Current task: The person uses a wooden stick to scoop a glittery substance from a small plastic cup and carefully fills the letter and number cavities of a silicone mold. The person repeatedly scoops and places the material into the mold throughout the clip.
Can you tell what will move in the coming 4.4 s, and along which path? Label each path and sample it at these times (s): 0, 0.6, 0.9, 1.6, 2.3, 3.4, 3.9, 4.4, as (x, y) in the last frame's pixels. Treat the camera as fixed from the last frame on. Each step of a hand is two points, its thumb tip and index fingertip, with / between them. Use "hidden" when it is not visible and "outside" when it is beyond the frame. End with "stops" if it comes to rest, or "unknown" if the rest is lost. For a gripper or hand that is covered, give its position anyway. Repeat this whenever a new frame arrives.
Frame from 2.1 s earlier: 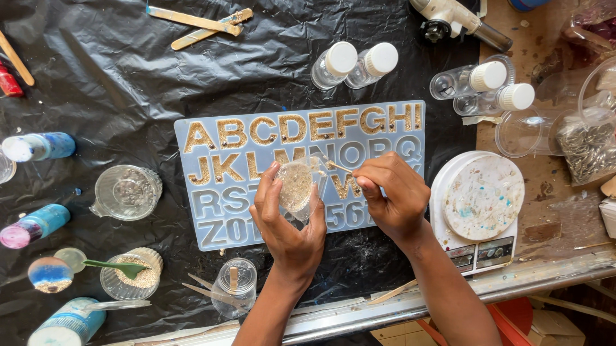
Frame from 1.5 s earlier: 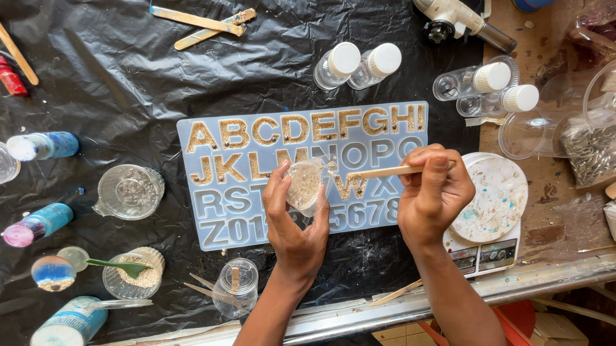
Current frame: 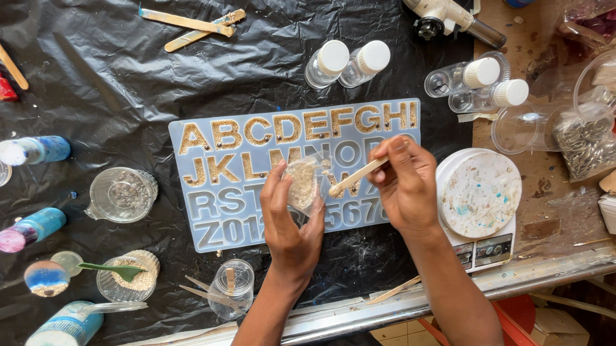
small plastic cup of glittery mixture: (303, 184) (295, 187) (297, 187) (297, 187) (297, 188) (292, 188) (281, 198) (282, 197)
wooden craft stick: (364, 172) (351, 165) (348, 169) (344, 171) (342, 171) (345, 172) (342, 170) (323, 173)
left hand: (317, 192)/(291, 178) (309, 187)/(276, 181) (312, 187)/(280, 182) (310, 187)/(282, 184) (312, 185)/(283, 183) (308, 184)/(277, 183) (303, 192)/(255, 195) (304, 192)/(258, 193)
right hand: (395, 138)/(380, 157) (368, 157)/(356, 166) (360, 166)/(350, 172) (356, 178)/(348, 180) (349, 176)/(344, 178) (359, 182)/(350, 179) (361, 179)/(351, 175) (332, 187)/(327, 184)

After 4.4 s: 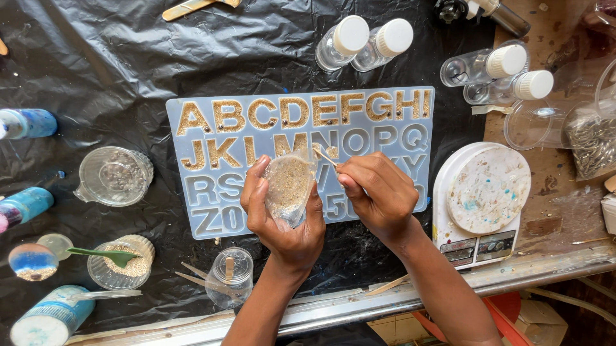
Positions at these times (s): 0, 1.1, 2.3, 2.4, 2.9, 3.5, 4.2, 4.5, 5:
small plastic cup of glittery mixture: (289, 186) (288, 186) (289, 183) (289, 182) (308, 206) (294, 200) (307, 191) (309, 187) (311, 185)
wooden craft stick: (333, 162) (336, 160) (386, 151) (390, 147) (357, 160) (349, 158) (343, 196) (338, 192) (342, 185)
left hand: (312, 181)/(264, 181) (312, 180)/(264, 180) (311, 176)/(262, 177) (312, 174)/(265, 175) (328, 206)/(290, 201) (315, 200)/(275, 198) (319, 193)/(286, 188) (320, 190)/(288, 184) (325, 191)/(294, 180)
right hand: (343, 177)/(336, 174) (350, 179)/(342, 173) (424, 147)/(397, 151) (430, 140)/(402, 147) (368, 167)/(361, 168) (365, 175)/(359, 170) (365, 186)/(348, 197) (358, 169)/(343, 188) (368, 148)/(354, 171)

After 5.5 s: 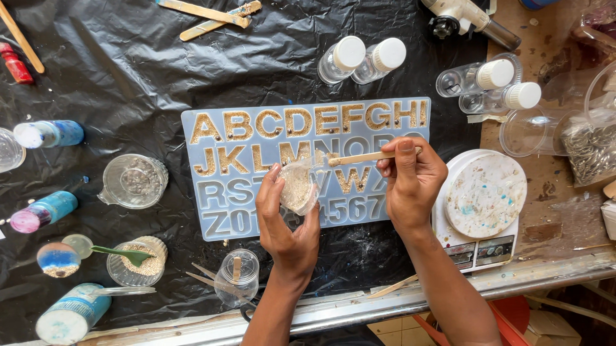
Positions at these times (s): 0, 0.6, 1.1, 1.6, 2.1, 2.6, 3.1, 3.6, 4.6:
wooden craft stick: (372, 157) (377, 153) (370, 152) (362, 155) (354, 157) (354, 161) (344, 162) (350, 165) (337, 165)
right hand: (405, 138)/(387, 151) (411, 136)/(391, 149) (399, 135)/(381, 149) (385, 146)/(369, 156) (374, 154)/(361, 159) (376, 165)/(362, 164) (359, 172)/(350, 169) (366, 176)/(359, 173) (346, 180)/(339, 173)

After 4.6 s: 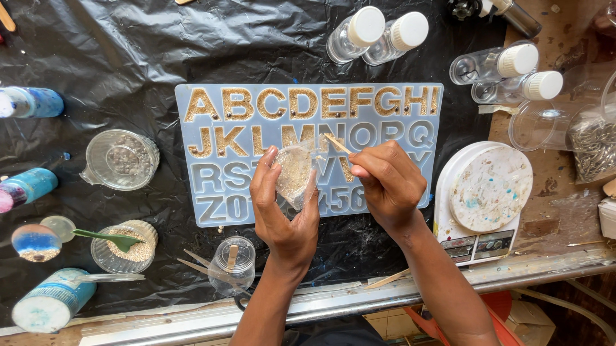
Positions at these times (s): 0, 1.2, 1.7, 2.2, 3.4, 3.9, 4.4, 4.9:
wooden craft stick: (346, 151) (348, 146) (351, 145) (366, 147) (360, 152) (358, 153) (348, 149) (348, 150)
right hand: (356, 168)/(348, 160) (362, 163)/(351, 155) (367, 160)/(355, 152) (386, 160)/(376, 155) (377, 163)/(367, 160) (375, 166)/(363, 161) (358, 170)/(348, 160) (358, 167)/(350, 161)

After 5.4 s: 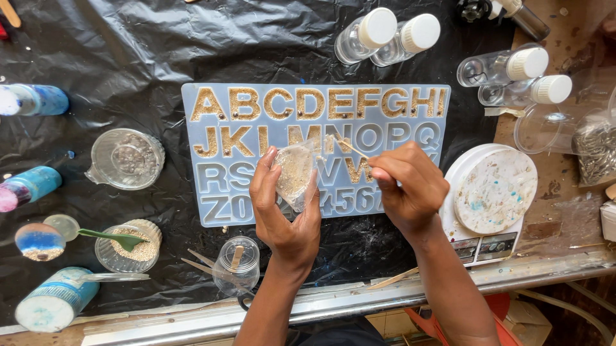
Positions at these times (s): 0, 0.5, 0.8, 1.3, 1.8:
wooden craft stick: (362, 155) (377, 153) (366, 152) (369, 153) (374, 156)
right hand: (376, 171)/(367, 166) (405, 160)/(390, 159) (380, 161)/(371, 159) (387, 162)/(376, 161) (397, 164)/(386, 161)

